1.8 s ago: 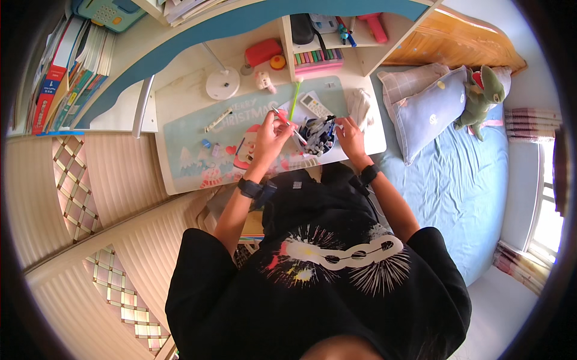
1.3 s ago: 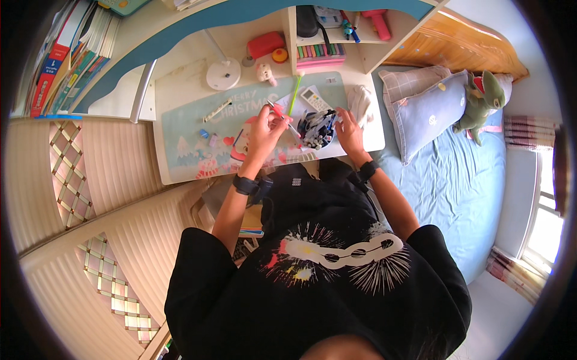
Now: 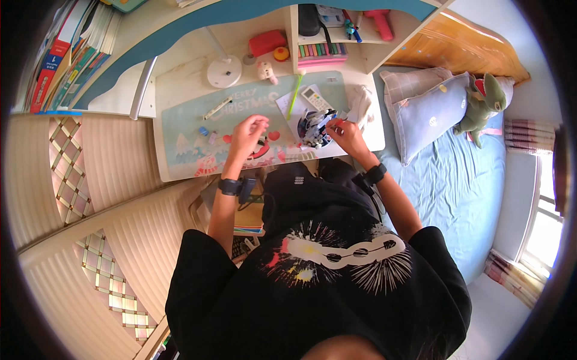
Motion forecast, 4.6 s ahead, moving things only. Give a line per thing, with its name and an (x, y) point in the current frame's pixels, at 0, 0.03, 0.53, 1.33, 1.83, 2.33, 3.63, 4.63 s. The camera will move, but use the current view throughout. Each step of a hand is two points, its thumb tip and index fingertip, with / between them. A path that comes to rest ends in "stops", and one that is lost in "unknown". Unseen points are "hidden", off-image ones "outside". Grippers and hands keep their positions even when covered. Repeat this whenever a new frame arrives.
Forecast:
cream patterned stationery tube: (217, 109) (217, 109) (217, 109) (220, 106) (252, 105) (311, 115) (317, 115) hidden
left hand: (266, 123)/(268, 121) (259, 123)/(261, 121) (240, 138)/(243, 137) (222, 113)/(220, 105) (250, 116)/(250, 117) (299, 126)/(298, 124) (308, 127)/(304, 125) (312, 134)/(308, 129)
right hand: (328, 131)/(329, 127) (328, 132)/(329, 127) (325, 131)/(325, 127) (329, 127)/(329, 124) (348, 129)/(345, 120) (334, 124)/(328, 116) (324, 120)/(327, 119) (325, 120)/(323, 117)

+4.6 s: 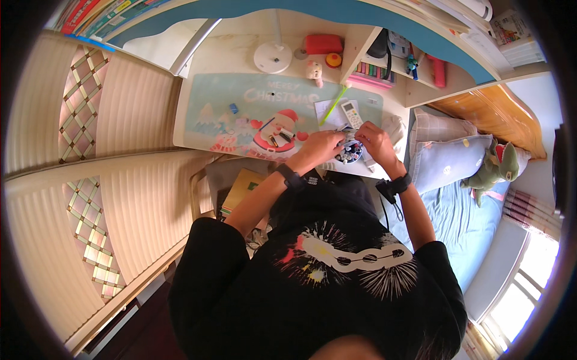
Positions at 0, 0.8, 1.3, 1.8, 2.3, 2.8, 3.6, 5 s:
round dark pen holder with pens: (349, 148) (349, 148) (349, 148) (348, 141) (337, 141) stops
small pale eraser: (241, 123) (239, 120) (265, 114) hidden hidden hidden hidden hidden
left hand: (342, 147)/(340, 141) (242, 128)/(244, 122) (266, 122)/(264, 115) (356, 166)/(359, 156) (351, 177)/(346, 152) (352, 169)/(349, 152) (345, 158)/(344, 157) (349, 157)/(345, 158)
right hand: (358, 139)/(358, 135) (388, 139)/(391, 132) (368, 153)/(369, 147) (381, 155)/(385, 151) (357, 152)/(361, 147) (359, 148)/(361, 142) (365, 147)/(363, 139) (365, 154)/(362, 146)

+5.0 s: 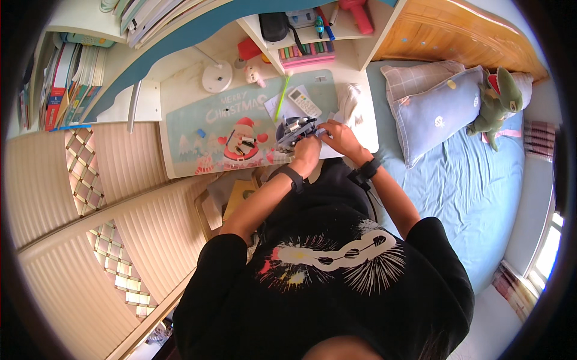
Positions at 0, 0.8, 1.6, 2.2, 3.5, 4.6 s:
bunch of pen caps and pen parts: (243, 145) (243, 145) (243, 145) (243, 145) (251, 139) (228, 140)
left hand: (314, 143)/(312, 144) (284, 151)/(280, 147) (266, 137)/(262, 137) (275, 131)/(272, 130) (264, 135)/(252, 132) (228, 141)/(224, 140)
right hand: (324, 135)/(320, 128) (318, 142)/(313, 132) (316, 142)/(315, 137) (326, 140)/(326, 135) (330, 144)/(333, 139) (338, 141)/(338, 139)

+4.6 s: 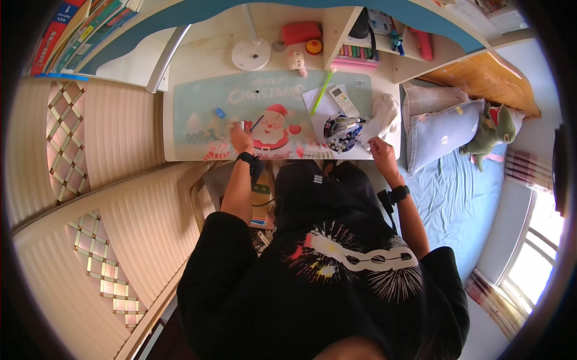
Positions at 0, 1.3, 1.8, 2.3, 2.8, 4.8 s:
small blue eraser: (220, 113) (220, 113) (220, 113) (220, 113) (221, 115) (366, 141)
bunch of pen caps and pen parts: (244, 126) (282, 111) (206, 123) (215, 116) (210, 117) (294, 145)
left hand: (243, 127)/(239, 126) (283, 121)/(282, 113) (210, 121)/(207, 124) (219, 116)/(214, 117) (212, 113)/(211, 119) (296, 143)/(291, 142)
right hand: (372, 145)/(371, 143) (376, 148)/(374, 146) (372, 150)/(371, 148) (371, 148)/(370, 147) (369, 148)/(368, 146) (360, 143)/(365, 137)

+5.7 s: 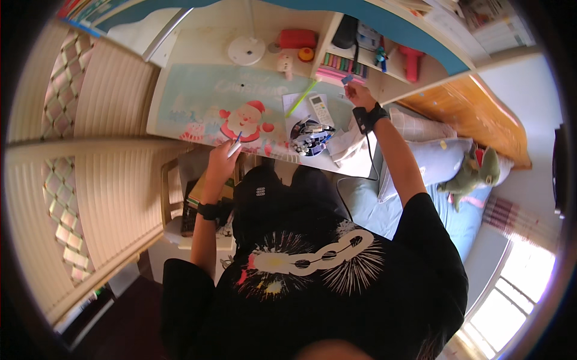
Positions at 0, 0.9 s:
right hand: (352, 82)/(350, 84) (330, 143)/(328, 138)

